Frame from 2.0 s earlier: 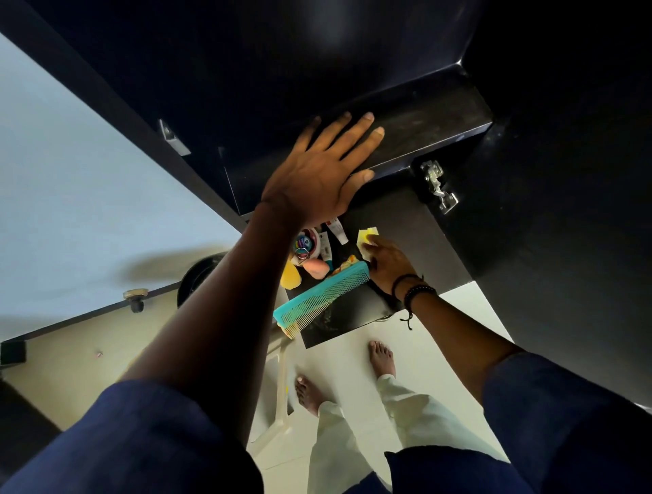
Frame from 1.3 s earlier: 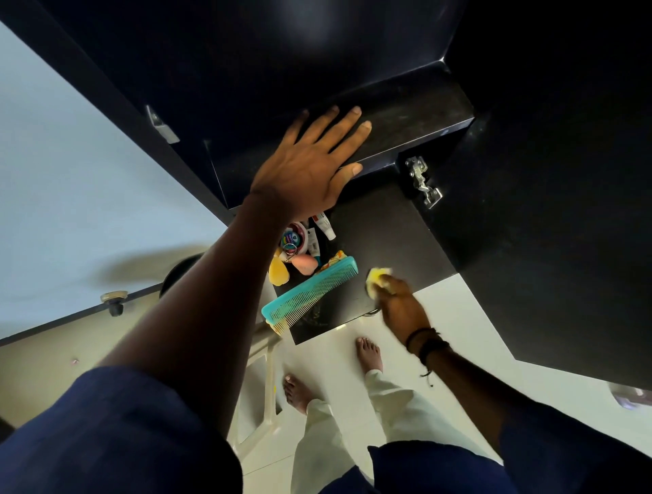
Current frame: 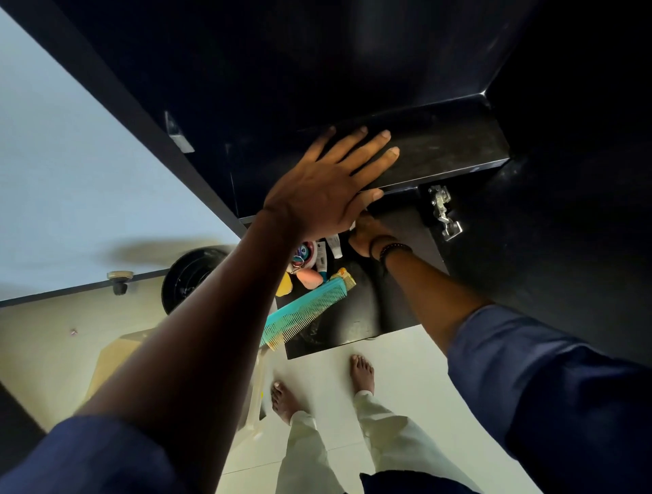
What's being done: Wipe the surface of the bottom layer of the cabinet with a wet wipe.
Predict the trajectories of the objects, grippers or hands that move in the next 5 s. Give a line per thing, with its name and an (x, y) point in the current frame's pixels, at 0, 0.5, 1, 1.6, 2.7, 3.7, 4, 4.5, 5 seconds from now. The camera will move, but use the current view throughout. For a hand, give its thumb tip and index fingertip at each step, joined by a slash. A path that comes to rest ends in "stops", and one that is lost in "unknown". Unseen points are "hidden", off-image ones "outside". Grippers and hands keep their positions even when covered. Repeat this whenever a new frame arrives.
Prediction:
yellow wet wipe: (389, 237) (421, 226) (400, 220) (416, 265) (357, 313) (407, 194) (383, 255) (397, 251) (335, 146)
left hand: (377, 187)/(391, 141) (379, 186)/(392, 141) (378, 187)/(392, 142) (379, 186)/(393, 143) (377, 188)/(390, 145) (378, 185)/(391, 140) (378, 187)/(391, 141) (349, 195)/(360, 158) (297, 271)/(294, 231)
right hand: (353, 233)/(353, 203) (407, 257)/(421, 226) (394, 249)/(399, 221) (411, 294)/(411, 264) (369, 324)/(365, 312) (389, 221)/(398, 197) (386, 272)/(378, 253) (403, 260)/(401, 248) (357, 169)/(344, 145)

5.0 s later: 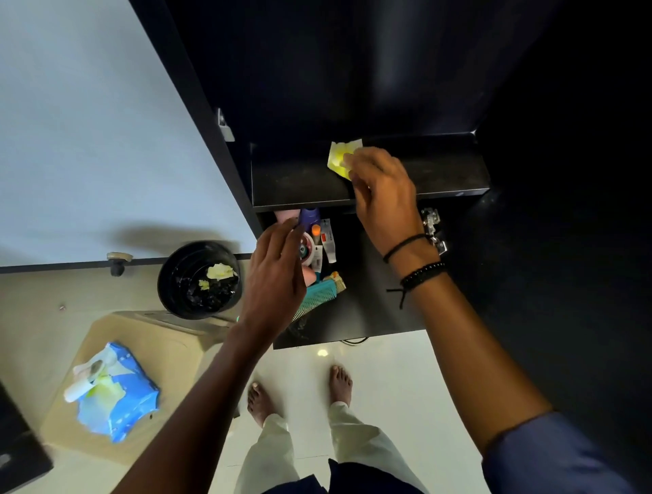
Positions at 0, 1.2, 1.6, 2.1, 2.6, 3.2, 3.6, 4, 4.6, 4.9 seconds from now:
teal comb: (318, 295) (318, 295) (318, 295) (318, 295) (318, 295) (318, 295) (304, 304) (316, 308) (387, 291) (397, 283)
yellow floral comb: (335, 281) (335, 281) (335, 281) (335, 281) (335, 281) (335, 281) (334, 281) (329, 278) (398, 295) (413, 286)
pink lotion bottle: (287, 215) hidden (389, 216) (395, 213) (391, 217) stops
blue lotion bottle: (309, 217) hidden (399, 214) (409, 220) (411, 219) stops
left hand: (296, 261)/(298, 226) (318, 235)/(316, 226) (380, 212)/(382, 199) (389, 211)/(387, 199) (381, 231)/(385, 208) (314, 301)/(311, 279) (270, 327)/(259, 305) (293, 337)/(285, 327) (366, 318)/(364, 319) (389, 309)/(379, 300)
right hand: (360, 179)/(351, 158) (338, 208)/(343, 221) (405, 208)/(410, 212) (419, 212)/(423, 213) (417, 216)/(425, 210) (354, 285)/(365, 267) (339, 298)/(343, 286) (335, 314)/(345, 306) (394, 328)/(394, 317) (418, 309)/(412, 303)

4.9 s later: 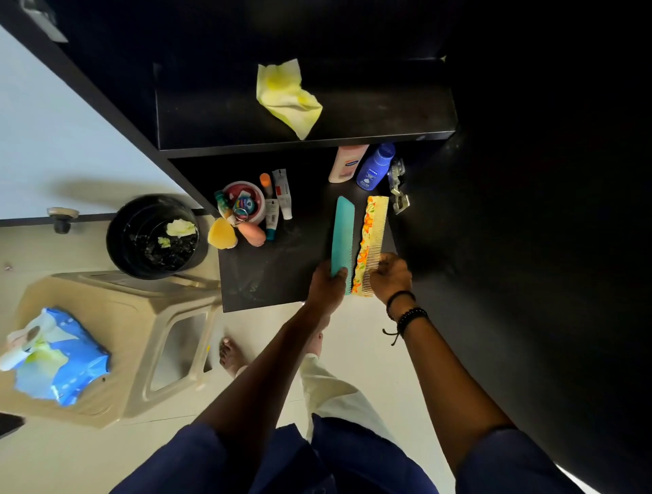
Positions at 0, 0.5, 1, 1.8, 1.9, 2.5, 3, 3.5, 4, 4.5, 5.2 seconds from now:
teal comb: (342, 242) (361, 232) (362, 227) stops
yellow floral comb: (370, 244) (378, 234) (366, 223) stops
yellow makeup sponge: (222, 234) (222, 234) (222, 234) (229, 235) (245, 239) (346, 190) (346, 181) (340, 184) stops
peach makeup sponge: (252, 233) (252, 233) (252, 233) (256, 234) (273, 234) (349, 221) (350, 206) stops
small round blue tin: (244, 205) (244, 205) (244, 205) (244, 205) (244, 205) (244, 205) (244, 205) (244, 205) (244, 205) (250, 207) (348, 244)
green lip balm stick: (224, 206) (224, 206) (224, 206) (224, 206) (224, 206) (224, 206) (224, 206) (224, 206) (229, 204) (235, 201) (321, 250)
left hand: (345, 269)/(337, 259) (357, 272)/(355, 250) (298, 264)/(295, 245) (233, 242)/(221, 220) (248, 244)/(235, 221) (339, 193)/(342, 180) (335, 186)/(336, 166) (285, 202)/(281, 186) (236, 213)/(225, 189) (240, 217)/(226, 189) (314, 247)/(309, 229)
right hand: (376, 268)/(372, 262) (380, 267)/(380, 253) (331, 252)/(345, 234) (256, 241)/(259, 222) (271, 240)/(276, 222) (348, 222)/(358, 214) (351, 211)/(360, 198) (342, 211)/(363, 194) (255, 216)/(257, 192) (245, 218)/(251, 195) (339, 242)/(348, 240)

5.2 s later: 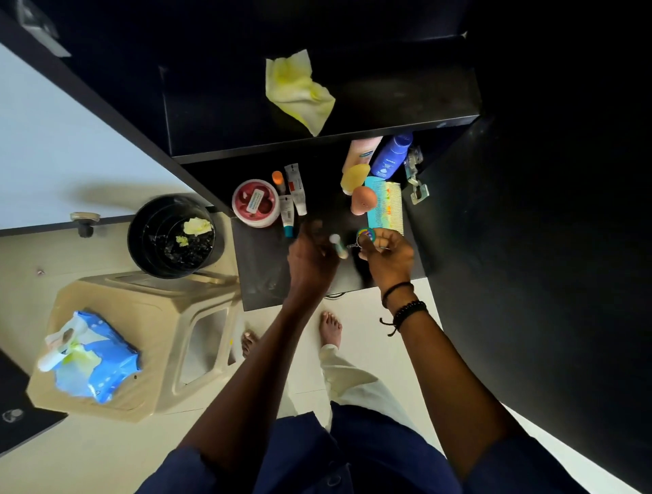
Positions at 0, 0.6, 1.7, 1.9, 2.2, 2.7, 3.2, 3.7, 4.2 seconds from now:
small round blue tin: (366, 238) (397, 211) stops
green lip balm stick: (338, 245) hidden hidden (360, 232) (360, 232) (360, 232) hidden hidden hidden
round jar with red lid: (256, 203) (256, 203) (256, 203) (254, 197) (265, 198) (268, 202) (307, 227) (362, 235) (358, 239)
white tube with red mark: (295, 188) (295, 188) (295, 188) (295, 188) (294, 183) (318, 177) (337, 179) (330, 182) (330, 182)
white tube with teal cap: (287, 215) (287, 215) (287, 215) (287, 215) (285, 209) (310, 194) (332, 196) stops
left hand: (331, 243)/(325, 225) (380, 244)/(376, 226) (311, 235)/(307, 212) (292, 226)/(265, 192) (281, 218)/(258, 187) (275, 220)/(265, 178) (322, 246)/(306, 203) (376, 247)/(357, 211) (302, 191)/(289, 172)
right hand: (356, 237)/(365, 234) (394, 212)/(401, 214) (347, 230)/(348, 216) (304, 225)/(313, 210) (284, 212)/(303, 193) (314, 204)/(320, 193) (344, 229)/(341, 215) (380, 247)/(385, 227) (372, 244)/(383, 223)

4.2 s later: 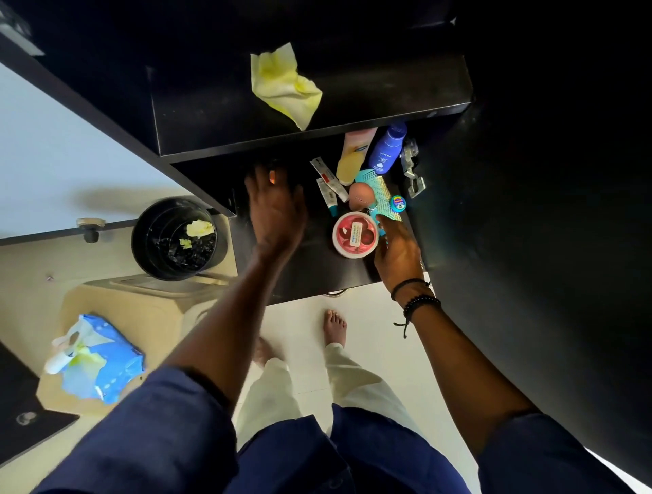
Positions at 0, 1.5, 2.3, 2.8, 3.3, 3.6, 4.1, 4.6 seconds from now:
yellow wet wipe: (284, 86) (284, 86) (284, 86) (285, 141) (280, 237) (277, 253) (298, 230) (289, 177)
small orange-capped bottle: (273, 178) (384, 172) stops
left hand: (297, 188)/(284, 169) (360, 234)/(344, 217) (306, 204)/(289, 177) (233, 213)/(221, 180) (191, 171)/(178, 108) (192, 166)/(192, 114) (200, 168)/(199, 116) (200, 168)/(199, 118)
right hand: (370, 239)/(380, 217) (400, 181)/(393, 168) (335, 125)/(344, 116) (293, 180)/(303, 182) (283, 247)/(290, 232) (282, 273)/(280, 249) (285, 280)/(291, 255) (264, 213)/(268, 184)

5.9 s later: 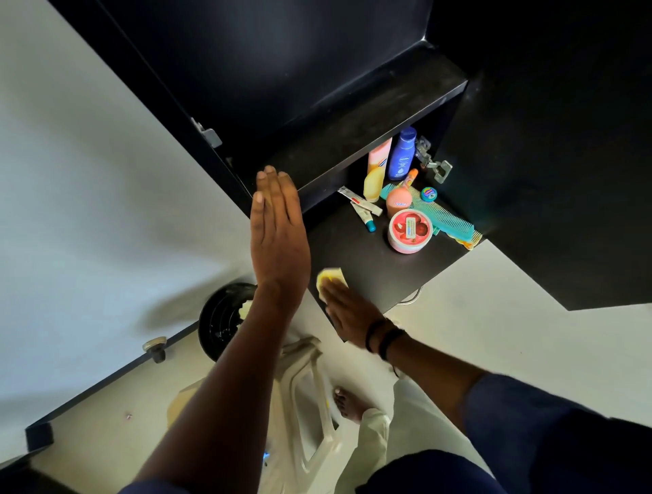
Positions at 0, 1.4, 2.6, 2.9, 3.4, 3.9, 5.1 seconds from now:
yellow wet wipe: (330, 281) (339, 244) (331, 246) (377, 238) (349, 215) (311, 238) (360, 301)
left hand: (285, 217)/(278, 174) (282, 218)/(280, 175) (282, 228)/(272, 175) (282, 232)/(275, 175) (283, 223)/(286, 175) (280, 227)/(284, 177) (333, 361)/(319, 313)
right hand: (331, 304)/(329, 296) (344, 265)/(337, 242) (334, 278)/(328, 252) (362, 262)/(371, 240) (347, 239)/(346, 211) (314, 278)/(304, 264) (364, 314)/(357, 307)

